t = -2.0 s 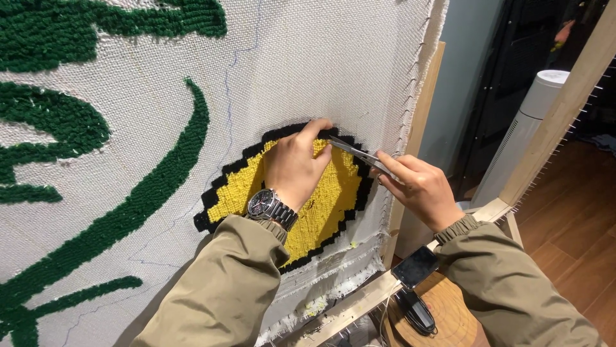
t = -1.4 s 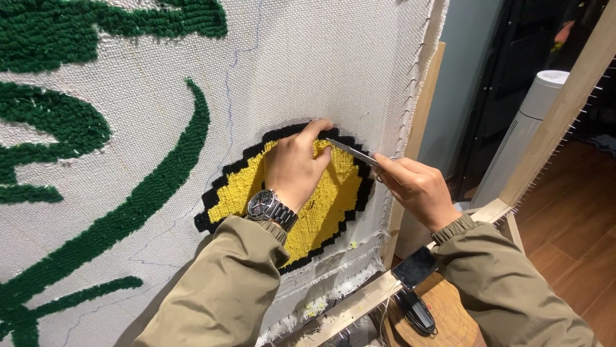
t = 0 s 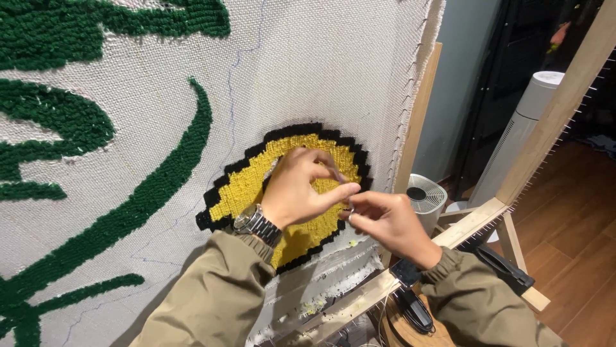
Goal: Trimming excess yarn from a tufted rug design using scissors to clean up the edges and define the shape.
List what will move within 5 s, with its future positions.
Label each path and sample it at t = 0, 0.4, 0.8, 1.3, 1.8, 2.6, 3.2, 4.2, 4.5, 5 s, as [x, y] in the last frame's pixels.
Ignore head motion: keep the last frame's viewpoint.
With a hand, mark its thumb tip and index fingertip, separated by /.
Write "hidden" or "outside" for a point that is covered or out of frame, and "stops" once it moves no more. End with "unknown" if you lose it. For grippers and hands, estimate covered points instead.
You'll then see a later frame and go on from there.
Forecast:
small steel scissors: [345, 190] [332, 191] [377, 197] [383, 162] [376, 156] [374, 153] [372, 152] [368, 157] [380, 158] [369, 154]
left hand: [353, 185]/[341, 188] [340, 186]/[330, 200] [352, 178]/[346, 178] [330, 152]/[335, 125] [328, 149]/[333, 125] [327, 146]/[334, 123] [325, 148]/[333, 123] [323, 152]/[332, 123] [325, 148]/[332, 123] [323, 152]/[333, 123]
right hand: [347, 217]/[341, 202] [360, 197]/[359, 170] [356, 178]/[354, 164] [357, 147]/[355, 144] [347, 143]/[346, 139] [345, 140]/[341, 136] [342, 140]/[339, 136] [338, 141]/[334, 137] [348, 143]/[342, 140] [335, 140]/[331, 138]

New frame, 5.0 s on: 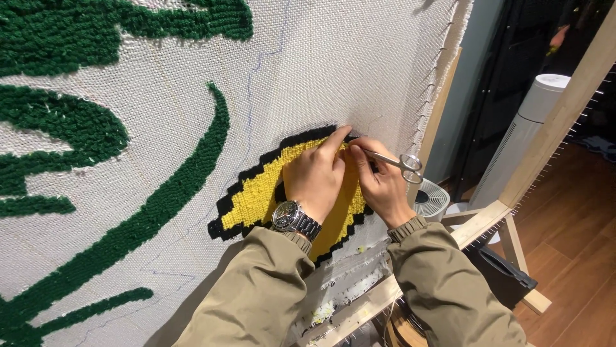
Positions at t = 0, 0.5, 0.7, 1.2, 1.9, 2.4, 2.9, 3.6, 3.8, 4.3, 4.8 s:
small steel scissors: [386, 160] [390, 159] [388, 160] [410, 174] [394, 168] [393, 168] [400, 168] [402, 166] [399, 164] [406, 167] [395, 166]
left hand: [338, 158]/[348, 127] [337, 159]/[348, 129] [337, 160]/[347, 128] [350, 159]/[359, 133] [349, 167]/[361, 137] [349, 163]/[360, 137] [348, 162]/[360, 134] [348, 164]/[360, 135] stops
right hand: [351, 146]/[345, 143] [354, 147]/[347, 144] [351, 146]/[346, 143] [384, 154]/[375, 153] [366, 152]/[358, 149] [359, 153]/[354, 147] [371, 151]/[363, 149] [371, 151]/[362, 149] [371, 149]/[362, 146] [373, 150]/[363, 148] [361, 149]/[355, 148]

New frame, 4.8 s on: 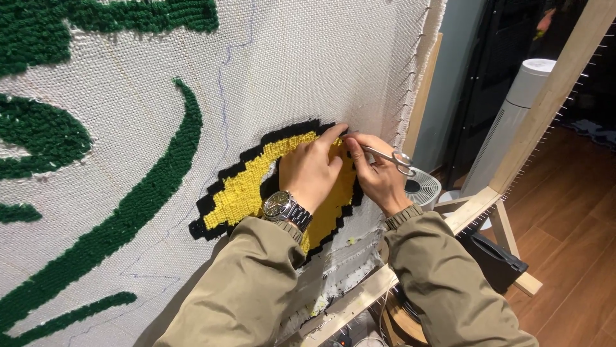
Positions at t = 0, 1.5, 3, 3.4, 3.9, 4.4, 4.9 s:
small steel scissors: [381, 155] [416, 203] [385, 195] [385, 189] [384, 189] [396, 194] [397, 191]
left hand: [336, 159]/[345, 129] [341, 209]/[344, 180] [348, 224]/[331, 177] [352, 221]/[330, 172] [351, 221]/[330, 172] [351, 221]/[333, 173] [352, 181]/[350, 155]
right hand: [347, 140]/[340, 139] [396, 191]/[389, 191] [361, 178]/[358, 173] [364, 174]/[358, 169] [357, 171]/[353, 167] [375, 178]/[368, 174] [382, 175]/[377, 173]

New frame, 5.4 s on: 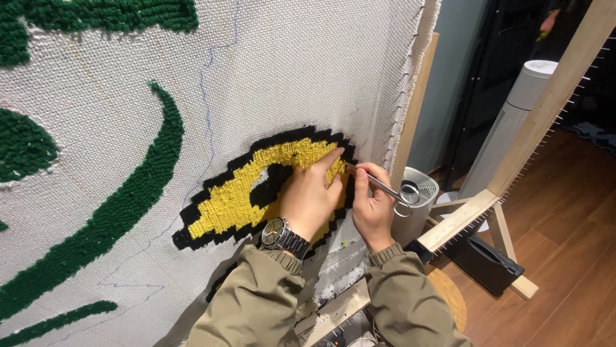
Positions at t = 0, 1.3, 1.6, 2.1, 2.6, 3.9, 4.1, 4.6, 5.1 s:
small steel scissors: [381, 186] [387, 181] [383, 182] [386, 184] [388, 201] [375, 197] stops
left hand: [336, 180]/[340, 156] [338, 171]/[346, 153] [339, 162]/[347, 151] [336, 159]/[350, 151] [334, 182]/[343, 155] [328, 189]/[340, 151] stops
right hand: [362, 169]/[357, 165] [367, 165]/[358, 161] [362, 166]/[355, 161] [366, 168]/[356, 164] [367, 184]/[359, 178] [351, 180]/[345, 175] stops

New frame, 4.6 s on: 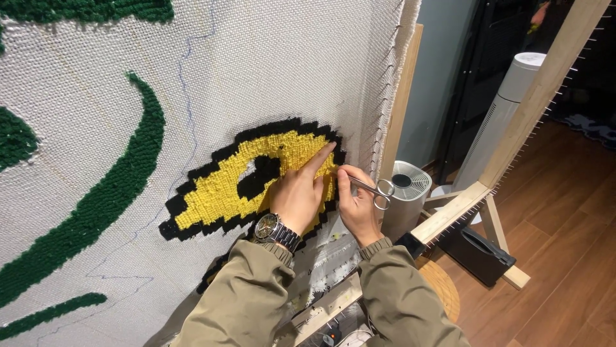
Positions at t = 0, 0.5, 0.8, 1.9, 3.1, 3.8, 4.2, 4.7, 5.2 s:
small steel scissors: [364, 185] [364, 186] [368, 188] [360, 186] [364, 185] [370, 184] [374, 186] [367, 183] [380, 211]
left hand: [318, 180]/[329, 143] [317, 180]/[328, 143] [317, 181]/[328, 144] [318, 182]/[329, 145] [319, 180]/[328, 143] [319, 182]/[328, 144] [319, 181]/[328, 143] [319, 180]/[328, 143] [324, 185]/[331, 159]
right hand: [340, 170]/[335, 167] [340, 171]/[336, 168] [345, 172]/[338, 168] [338, 169]/[335, 165] [342, 169]/[339, 164] [349, 169]/[342, 166] [355, 170]/[346, 168] [342, 167]/[338, 165] [356, 194]/[359, 194]

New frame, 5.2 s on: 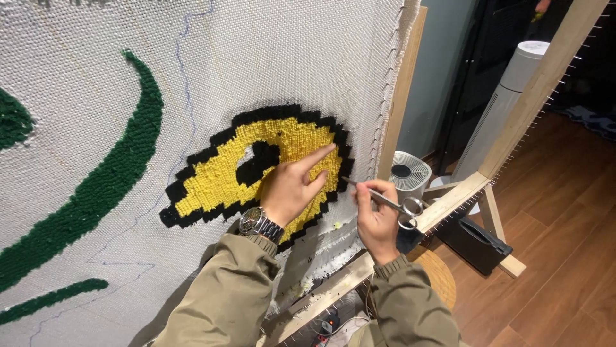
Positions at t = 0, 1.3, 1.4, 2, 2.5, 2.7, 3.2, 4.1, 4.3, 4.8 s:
small steel scissors: [382, 200] [336, 222] [340, 223] [342, 225] [318, 211] [316, 208] [316, 205] [328, 213] [323, 216] [313, 208]
left hand: [326, 174]/[333, 147] [330, 200]/[333, 189] [327, 202]/[324, 190] [309, 210]/[308, 206] [322, 224]/[307, 202] [325, 228]/[308, 200] [328, 230]/[310, 198] [311, 185]/[311, 181] [309, 196]/[303, 192] [307, 195]/[295, 187]
right hand: [358, 183]/[361, 183] [338, 247]/[341, 228] [334, 245]/[342, 226] [333, 242]/[338, 214] [316, 234]/[323, 216] [312, 230]/[320, 212] [312, 228]/[319, 213] [319, 234]/[328, 212] [317, 236]/[327, 216] [312, 229]/[318, 216]

